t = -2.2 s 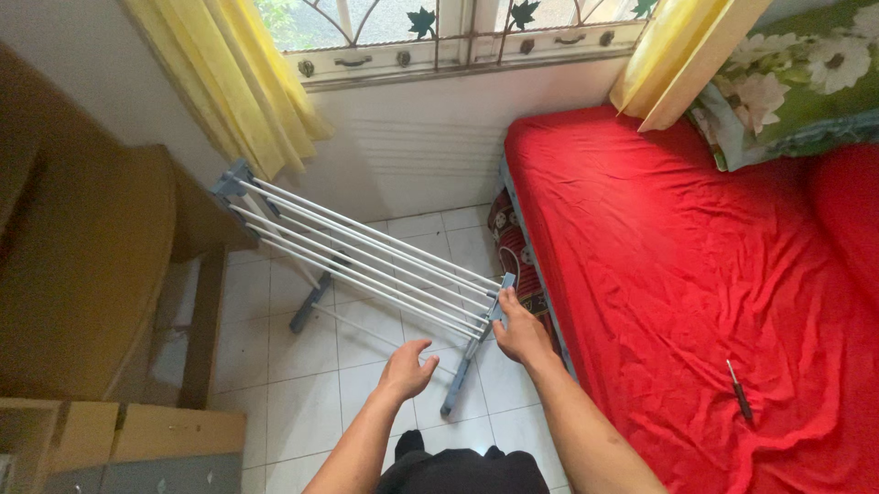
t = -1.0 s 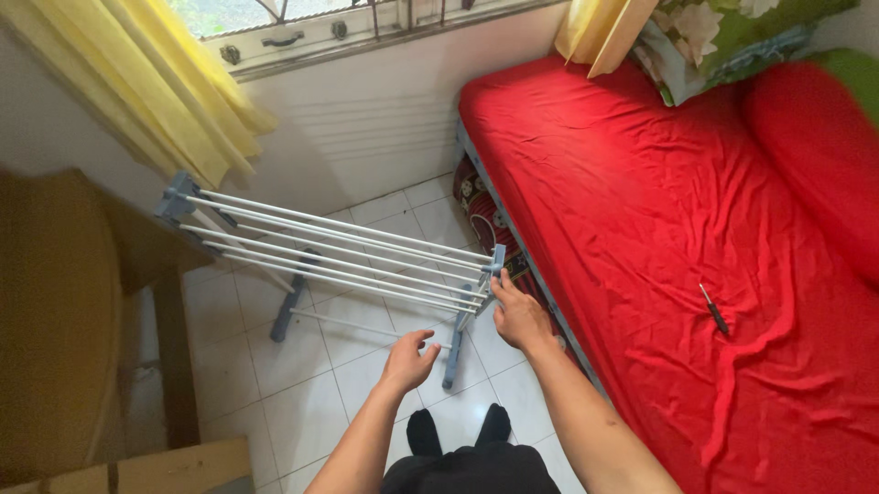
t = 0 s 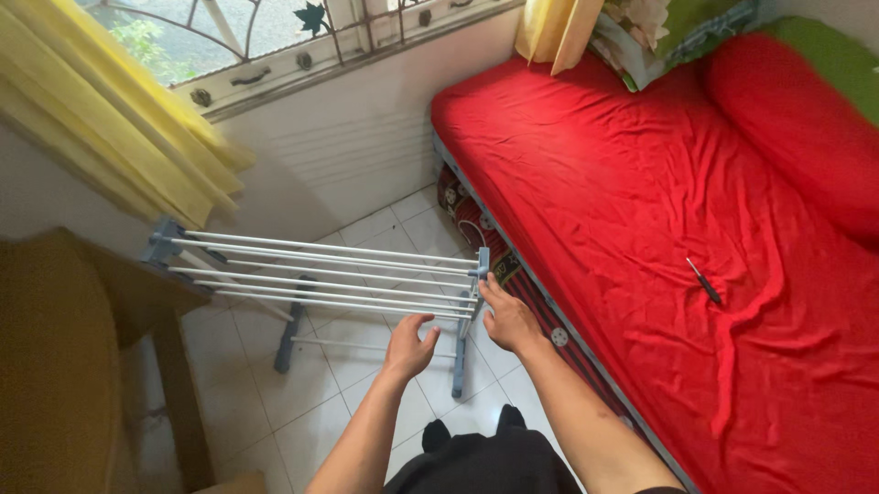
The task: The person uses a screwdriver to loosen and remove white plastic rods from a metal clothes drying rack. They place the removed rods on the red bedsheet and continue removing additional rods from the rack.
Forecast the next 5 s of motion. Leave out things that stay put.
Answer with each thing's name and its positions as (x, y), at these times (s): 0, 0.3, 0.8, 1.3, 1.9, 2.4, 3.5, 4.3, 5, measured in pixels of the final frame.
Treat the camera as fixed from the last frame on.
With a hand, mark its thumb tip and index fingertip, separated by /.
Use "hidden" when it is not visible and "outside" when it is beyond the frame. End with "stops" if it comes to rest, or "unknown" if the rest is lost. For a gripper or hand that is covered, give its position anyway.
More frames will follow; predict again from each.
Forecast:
black-handled screwdriver: (705, 283) (705, 283) (705, 283) (705, 283) (705, 283) (701, 279) (579, 315) (533, 315) (483, 265)
left hand: (437, 328)/(431, 315) (451, 327)/(448, 314) (467, 348)/(468, 335) (492, 363)/(489, 355) (538, 370)/(537, 371) (522, 416)/(517, 416) (488, 389)/(488, 387) (420, 401)/(424, 402) (408, 343)/(413, 344)
right hand: (488, 315)/(481, 281) (491, 315)/(481, 283) (509, 325)/(504, 305) (572, 353)/(571, 360) (670, 332)/(672, 330) (683, 311)/(682, 298) (567, 324)/(564, 328) (528, 321)/(527, 323) (495, 283)/(492, 270)

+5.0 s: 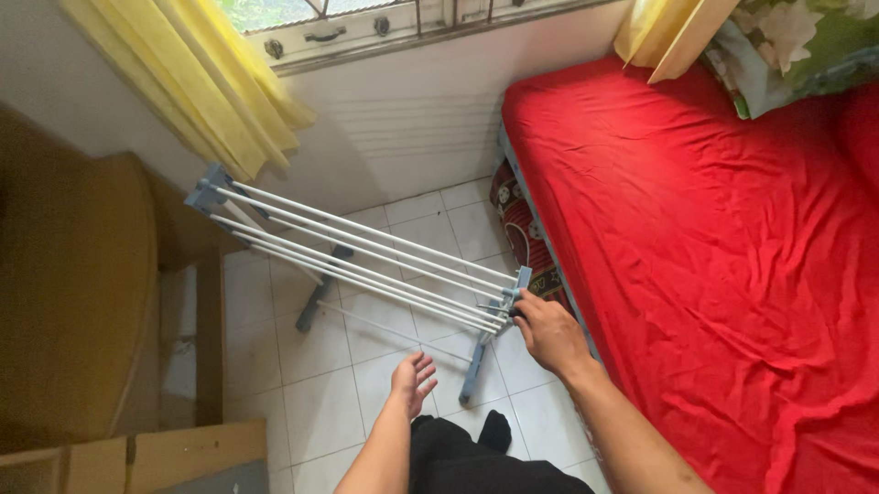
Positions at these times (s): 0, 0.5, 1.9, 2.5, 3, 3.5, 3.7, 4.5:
black-handled screwdriver: (505, 309) (507, 301) (539, 426) (538, 450) (534, 452) (531, 463) (537, 473) outside
clothes drying rack: (364, 261) (364, 261) (338, 293) (340, 295) (337, 285) (340, 281) stops
white plastic rod: hidden hidden (305, 379) (307, 376) (307, 369) (308, 364) stops
left hand: (418, 352)/(424, 351) (428, 334)/(416, 321) (375, 414)/(369, 389) (412, 400)/(410, 389) (414, 400)/(415, 392) (417, 398)/(419, 392) (417, 396)/(419, 389) (421, 391)/(421, 386)
right hand: (518, 322)/(518, 307) (517, 318)/(520, 305) (532, 417)/(536, 407) (532, 439)/(536, 427) (531, 441)/(538, 431) (536, 459)/(540, 439) (539, 463)/(547, 444) (513, 457)/(524, 457)

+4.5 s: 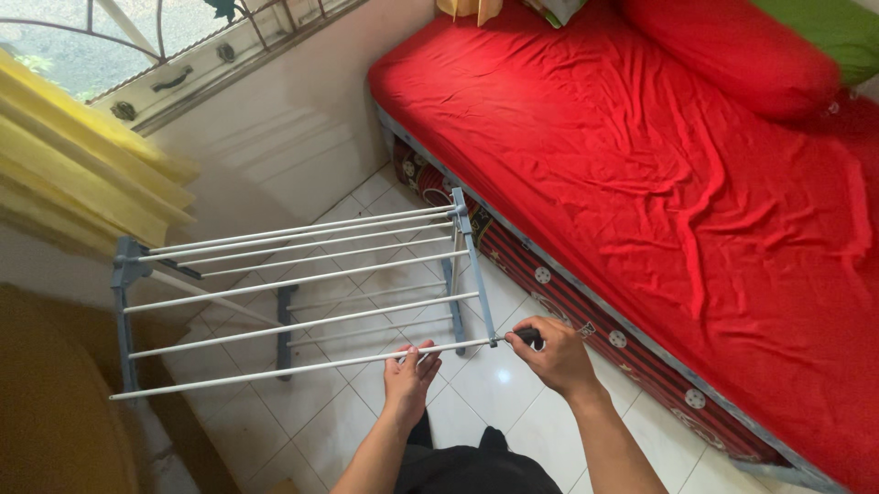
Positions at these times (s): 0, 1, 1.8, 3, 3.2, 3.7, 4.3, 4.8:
black-handled screwdriver: (523, 336) (512, 331) stops
right hand: (506, 337)/(515, 335) (494, 339)/(495, 324) (493, 339)/(493, 325) (502, 334)/(502, 316) (509, 331)/(503, 314) (511, 330)/(504, 312) (512, 327)/(508, 312) (519, 325)/(517, 311)

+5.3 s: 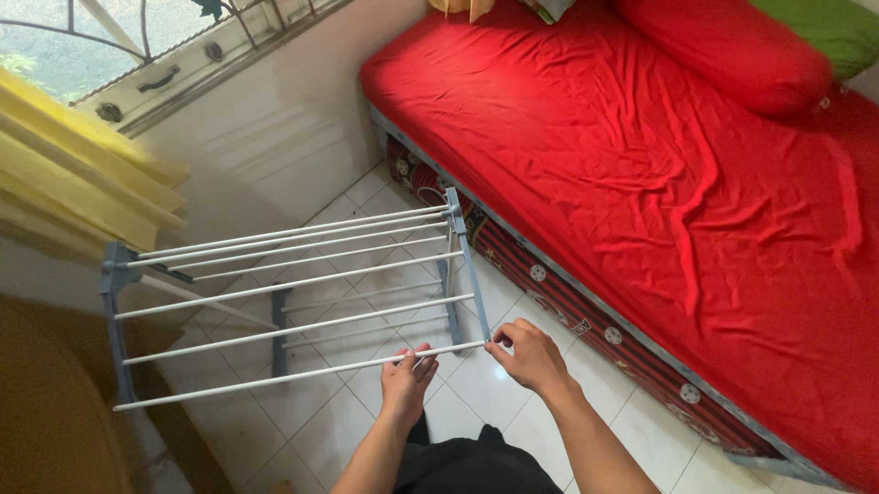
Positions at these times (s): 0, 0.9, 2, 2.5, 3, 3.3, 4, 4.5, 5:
black-handled screwdriver: (505, 340) (500, 341) (504, 339) (506, 342) (507, 345) (518, 372) (517, 375) (516, 377) (510, 344)
white plastic rod: (299, 376) (299, 377) (302, 379) (305, 377) (309, 378) (308, 379) (298, 376) (301, 379) (338, 378)
left hand: (408, 353)/(408, 350) (409, 354)/(409, 351) (408, 356)/(409, 352) (405, 357)/(406, 353) (407, 357)/(409, 355) (407, 356)/(407, 352) (398, 351)/(405, 352) (397, 353)/(404, 356) (421, 365)/(427, 371)

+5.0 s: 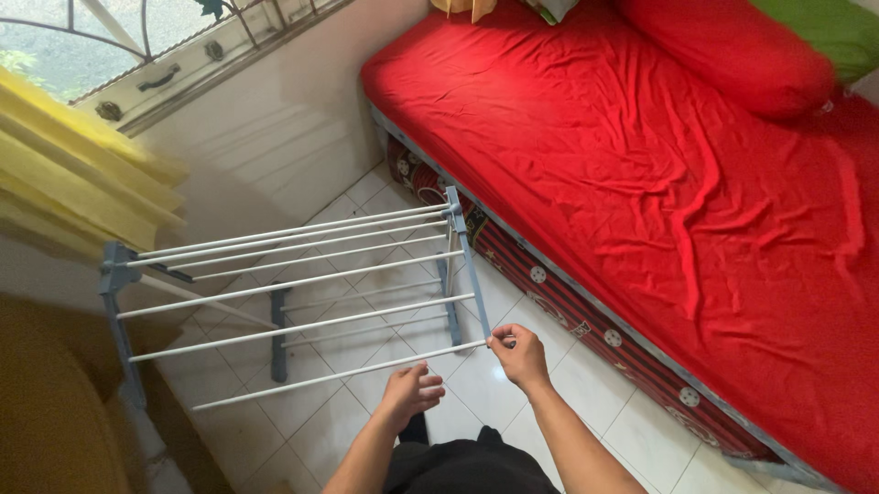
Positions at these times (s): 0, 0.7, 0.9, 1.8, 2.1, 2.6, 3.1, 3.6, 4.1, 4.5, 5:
black-handled screwdriver: (511, 343) hidden hidden (518, 344) (526, 354) (541, 372) (539, 378) hidden hidden hidden hidden
white plastic rod: (339, 376) (334, 384) (325, 387) (355, 387) (367, 385) (406, 320) (425, 374) (442, 390) (530, 444) outside outside
small screw: hidden hidden hidden hidden (497, 333) (504, 337) (508, 375) hidden hidden hidden hidden
left hand: (422, 364)/(427, 370) (487, 349)/(470, 355) (489, 350)/(470, 359) (464, 355)/(436, 360) (453, 345)/(425, 360) (402, 321)/(410, 328) (374, 328)/(391, 324) (367, 350)/(383, 339) (392, 387)/(411, 379) (432, 405)/(450, 391) (581, 456)/(579, 442)
right hand: (489, 339)/(493, 338) (491, 342)/(497, 340) (492, 342)/(497, 341) (496, 338)/(499, 338) (498, 336)/(500, 336) (504, 341)/(507, 338) (510, 379)/(511, 376) (510, 426)/(511, 421) (553, 469)/(555, 466) outside outside

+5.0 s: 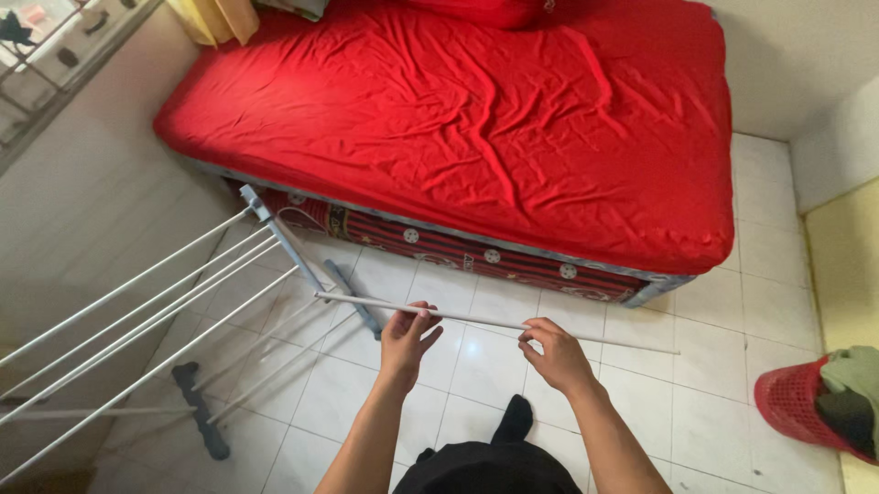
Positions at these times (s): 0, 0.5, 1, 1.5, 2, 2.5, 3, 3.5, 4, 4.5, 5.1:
black-handled screwdriver: hidden hidden hidden hidden hidden (606, 250) hidden hidden hidden (589, 246) (474, 248)
white plastic rod: (494, 324) (565, 304) (564, 266) (523, 211) (497, 170) (503, 178) (520, 165) stops
left hand: (424, 312)/(425, 305) (522, 304)/(523, 307) (513, 274)/(515, 278) (483, 232)/(483, 238) (480, 197)/(480, 200) (476, 203)/(478, 210) (481, 211)/(484, 220) (471, 225)/(475, 236) (472, 236)/(476, 247) (457, 239)/(463, 246) (365, 336)/(375, 335)
right hand: (521, 346)/(523, 342) (570, 335)/(572, 329) (627, 315)/(631, 312) (611, 282)/(614, 283) (593, 249)/(596, 253) (585, 241)/(587, 246) (571, 217)/(573, 221) (562, 211)/(565, 213) (573, 209)/(573, 212) (592, 208)/(588, 212) (488, 234)/(489, 235)

